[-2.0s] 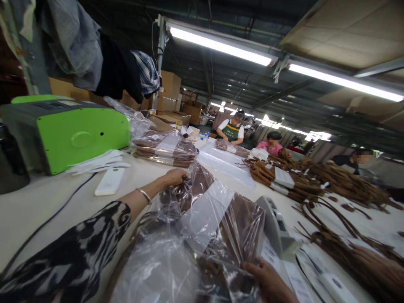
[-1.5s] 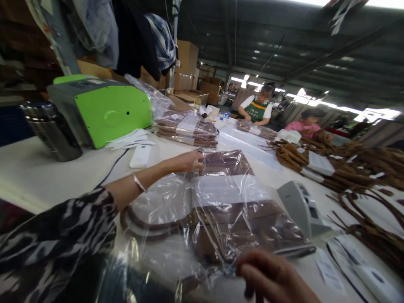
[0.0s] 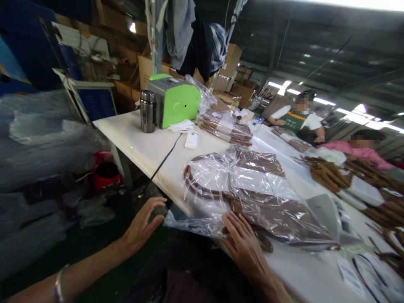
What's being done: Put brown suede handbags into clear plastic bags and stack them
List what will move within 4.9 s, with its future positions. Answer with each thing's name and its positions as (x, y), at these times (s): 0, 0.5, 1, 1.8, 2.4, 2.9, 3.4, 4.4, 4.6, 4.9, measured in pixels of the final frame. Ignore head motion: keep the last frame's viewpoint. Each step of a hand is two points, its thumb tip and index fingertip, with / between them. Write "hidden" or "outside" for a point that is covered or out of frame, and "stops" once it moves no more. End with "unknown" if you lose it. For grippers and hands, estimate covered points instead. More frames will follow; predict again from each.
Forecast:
left hand: (164, 215)/(168, 210) (176, 226)/(169, 232) (180, 195)/(190, 193) (186, 160)/(183, 167) (187, 166)/(186, 165) (186, 163)/(186, 157) (196, 171)/(191, 174) (229, 172)/(227, 173) stops
right hand: (225, 236)/(221, 217) (201, 239)/(196, 221) (201, 216)/(193, 210) (205, 205)/(201, 208) (197, 214)/(192, 216) (207, 205)/(201, 208) (229, 178)/(224, 180) (234, 209)/(234, 198) (237, 217)/(238, 205) (239, 220)/(242, 209)

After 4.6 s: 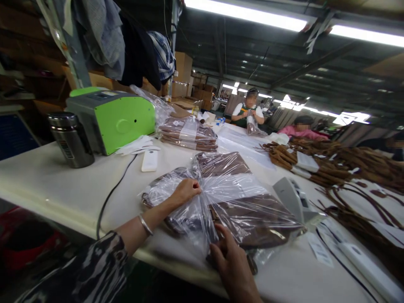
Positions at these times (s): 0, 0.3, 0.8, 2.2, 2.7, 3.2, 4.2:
bundle of brown suede handbags in a clear plastic bag: (222, 205) (221, 203) (222, 203) (214, 203) (213, 205) (223, 205) (217, 205)
right hand: (214, 246)/(214, 228) (218, 250)/(218, 232) (222, 255)/(221, 240) unknown

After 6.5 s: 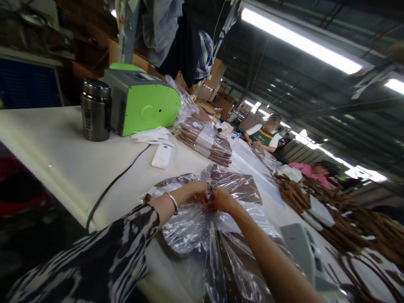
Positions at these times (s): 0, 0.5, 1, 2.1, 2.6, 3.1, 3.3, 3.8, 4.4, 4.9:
bundle of brown suede handbags in a clear plastic bag: (221, 229) (221, 227) (223, 231) hidden (228, 232) (230, 236) (225, 237) (221, 231) (221, 230) (228, 231)
left hand: (205, 205)/(201, 200) (203, 204)/(203, 204) (203, 267)/(208, 240) unknown
right hand: (207, 208)/(211, 209) (207, 208)/(213, 208) (214, 202)/(220, 194) unknown

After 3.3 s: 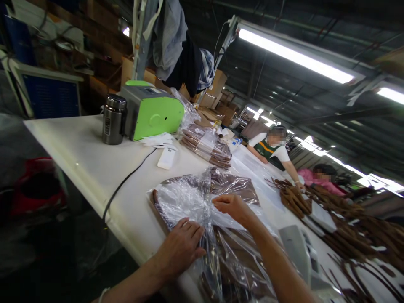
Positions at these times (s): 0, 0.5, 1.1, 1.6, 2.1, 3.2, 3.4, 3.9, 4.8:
bundle of brown suede handbags in a clear plastic bag: (221, 229) (218, 226) (218, 224) (224, 225) (224, 225) (338, 268) outside (229, 221) (220, 207)
left hand: (205, 252)/(205, 231) (208, 255)/(207, 231) (203, 247)/(205, 229) (206, 248)/(210, 230) (226, 298)/(242, 278) (302, 141)/(289, 140) (354, 91)/(340, 99) (230, 173)/(228, 173) (230, 171)/(223, 168)
right hand: (217, 204)/(215, 203) (210, 202)/(215, 195) (229, 190)/(230, 185) (266, 245)/(266, 232) (291, 270)/(284, 264) outside unknown

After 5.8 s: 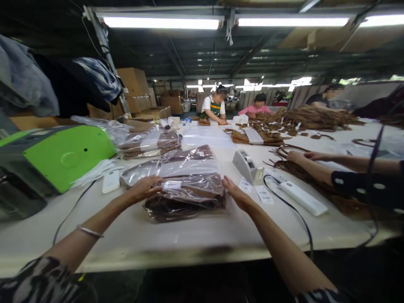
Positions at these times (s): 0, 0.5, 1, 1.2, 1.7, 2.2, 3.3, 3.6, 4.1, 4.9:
bundle of brown suede handbags in a clear plastic bag: (180, 178) (178, 181) (179, 182) (178, 181) (179, 181) (176, 184) (169, 183) (169, 182) (171, 180) (169, 175)
left hand: (161, 188)/(163, 182) (215, 201)/(218, 197) (217, 205)/(218, 197) (219, 201)/(218, 196) (219, 203)/(217, 204) (212, 212)/(213, 204) (204, 203)/(208, 199) (207, 199)/(207, 200) (207, 196)/(209, 195) (204, 192)/(210, 192)
right hand: (222, 180)/(222, 176) (224, 205)/(220, 206) (223, 205)/(220, 203) (223, 209)/(222, 204) (222, 205)/(225, 203) (211, 199)/(217, 203) unknown

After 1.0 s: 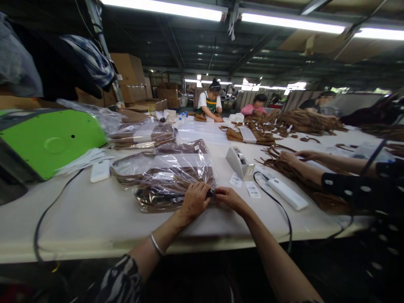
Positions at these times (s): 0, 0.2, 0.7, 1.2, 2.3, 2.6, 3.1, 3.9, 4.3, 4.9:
bundle of brown suede handbags in a clear plastic bag: (172, 174) (171, 173) (172, 173) (169, 176) (162, 175) (162, 173) (164, 172) (163, 166) (163, 168) (165, 170)
left hand: (208, 197)/(209, 190) (210, 194)/(210, 190) (210, 196)/(209, 197) (203, 204)/(205, 197) (196, 195)/(199, 191) (199, 191)/(199, 192) (199, 189)/(201, 188) (197, 185)/(203, 185) (196, 187)/(203, 187) (199, 189)/(203, 188)
right hand: (215, 198)/(211, 196) (214, 201)/(213, 197) (214, 198)/(216, 196) (203, 191)/(208, 196) unknown

